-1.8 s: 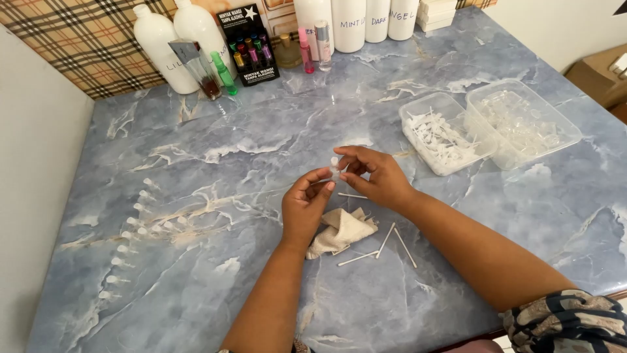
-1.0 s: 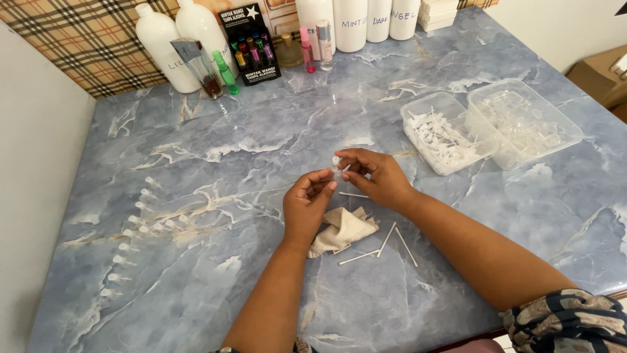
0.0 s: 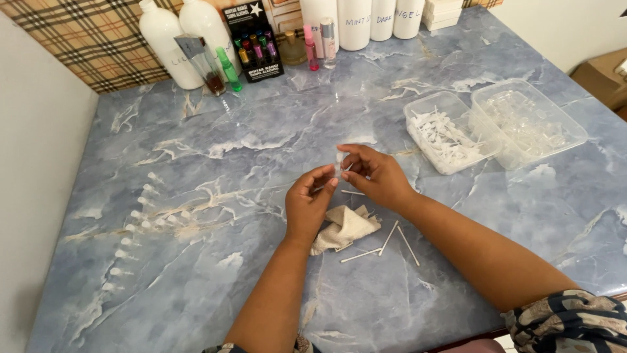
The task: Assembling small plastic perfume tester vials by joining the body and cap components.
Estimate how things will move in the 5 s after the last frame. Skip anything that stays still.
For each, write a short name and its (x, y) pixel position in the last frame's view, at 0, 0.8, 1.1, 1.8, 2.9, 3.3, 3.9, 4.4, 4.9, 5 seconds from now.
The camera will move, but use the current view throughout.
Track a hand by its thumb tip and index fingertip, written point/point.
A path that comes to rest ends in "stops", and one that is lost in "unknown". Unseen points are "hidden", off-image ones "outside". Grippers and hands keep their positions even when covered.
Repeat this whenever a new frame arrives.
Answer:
clear vial with white cap: (339, 164) (228, 193) (206, 210) (204, 217) stops
left hand: (337, 180)/(331, 166) (229, 206)/(221, 189) (204, 228)/(198, 210) (205, 235)/(199, 221) (232, 220)/(232, 208) (312, 177)/(313, 158) (346, 190)/(344, 174) (346, 184)/(347, 171) (485, 92)/(488, 76) (501, 97)/(506, 84)
right hand: (344, 175)/(340, 148) (241, 196)/(232, 183) (217, 213)/(211, 202) (218, 219)/(212, 210) (244, 205)/(229, 197) (332, 177)/(328, 161) (347, 190)/(344, 181) (347, 191)/(343, 180) (516, 83)/(521, 66) (546, 93)/(551, 80)

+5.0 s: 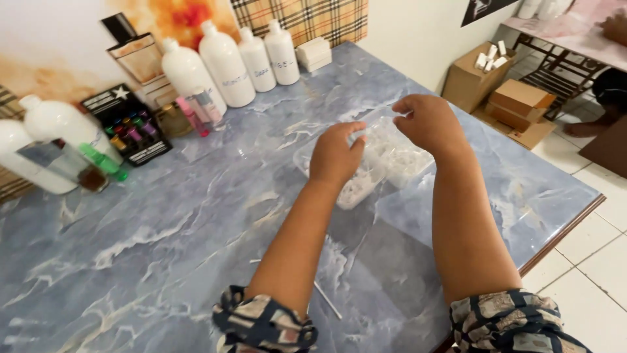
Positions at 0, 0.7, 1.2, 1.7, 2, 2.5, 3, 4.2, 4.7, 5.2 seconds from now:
clear uncapped vial body: hidden hidden hidden hidden hidden (252, 231) (240, 249) (228, 250) stops
cream cloth: (259, 311) (259, 311) (259, 311) (259, 311) (259, 311) (259, 311) (259, 311) (259, 311) (256, 320) (240, 286)
left hand: (363, 138)/(365, 125) (395, 135)/(392, 130) (393, 135)/(392, 142) (385, 137)/(386, 122) (336, 175)/(334, 154) (257, 244)/(241, 223) (247, 256)/(237, 237) (239, 250)/(225, 233) (234, 249)/(220, 232) (241, 250)/(225, 233)
right hand: (398, 125)/(399, 113) (401, 137)/(400, 139) (394, 133)/(396, 130) (386, 131)/(386, 118) (330, 169)/(332, 153) (257, 232)/(252, 215) (253, 236)/(249, 227) (250, 252)/(241, 246) (255, 302)/(251, 301) (246, 254)/(243, 249)

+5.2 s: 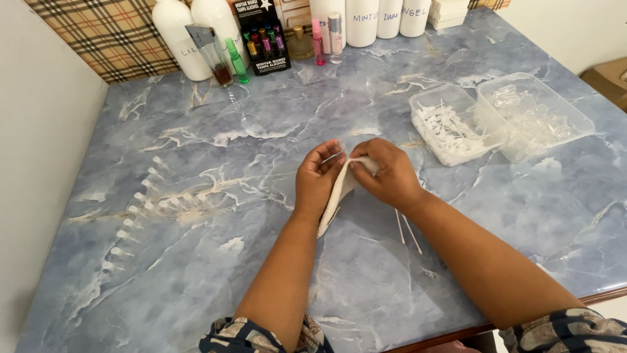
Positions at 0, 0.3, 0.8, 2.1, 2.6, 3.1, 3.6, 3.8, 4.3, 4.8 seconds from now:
cream cloth: (341, 188) (360, 174) (353, 180) (352, 180) (352, 181) (349, 182) (350, 178) (350, 181) (354, 175) (350, 179)
left hand: (346, 161)/(335, 142) (358, 168)/(349, 144) (351, 163)/(342, 144) (341, 156)/(335, 141) (348, 163)/(341, 144) (342, 158)/(333, 141) (340, 158)/(336, 143) (343, 157)/(334, 139) (343, 161)/(341, 147) (342, 158)/(334, 143)
right hand: (354, 163)/(354, 157) (367, 145)/(374, 131) (354, 147)/(352, 140) (355, 149)/(355, 143) (355, 149)/(355, 144) (351, 153)/(351, 148) (356, 149)/(356, 143) (353, 152)/(353, 146) (359, 145)/(360, 141) (349, 153)/(350, 150)

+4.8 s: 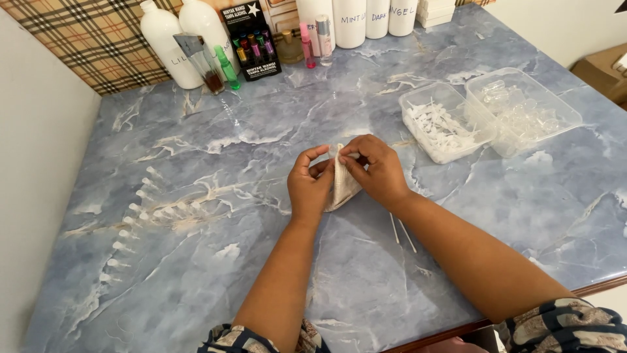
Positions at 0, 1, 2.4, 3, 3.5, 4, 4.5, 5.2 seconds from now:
right hand: (341, 156)/(341, 153) (343, 156)/(342, 153) (343, 158)/(345, 140) (338, 162)/(335, 153) (339, 166)/(339, 142) (336, 165)/(336, 153) (344, 161)/(347, 144) (338, 164)/(342, 162)

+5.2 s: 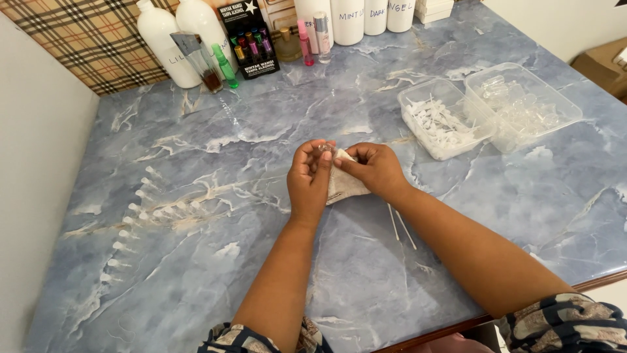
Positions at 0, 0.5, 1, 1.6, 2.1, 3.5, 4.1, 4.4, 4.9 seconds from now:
clear uncapped vial body: (324, 150) (324, 152) (317, 154) (321, 159) (324, 161) (328, 164) stops
cream cloth: (345, 179) (344, 177) (343, 188) (348, 209) stops
white cotton swab: hidden hidden hidden hidden (349, 177) (343, 162) (340, 162) stops
left hand: (328, 152)/(323, 143) (328, 153)/(324, 143) (322, 152)/(318, 141) (330, 161)/(325, 143) (332, 165)/(327, 147) (335, 169)/(333, 152) stops
right hand: (338, 161)/(342, 159) (339, 155)/(341, 145) (336, 170)/(336, 158) (338, 181)/(337, 177) (360, 174)/(364, 171) (353, 158)/(356, 159) (350, 157)/(354, 161) stops

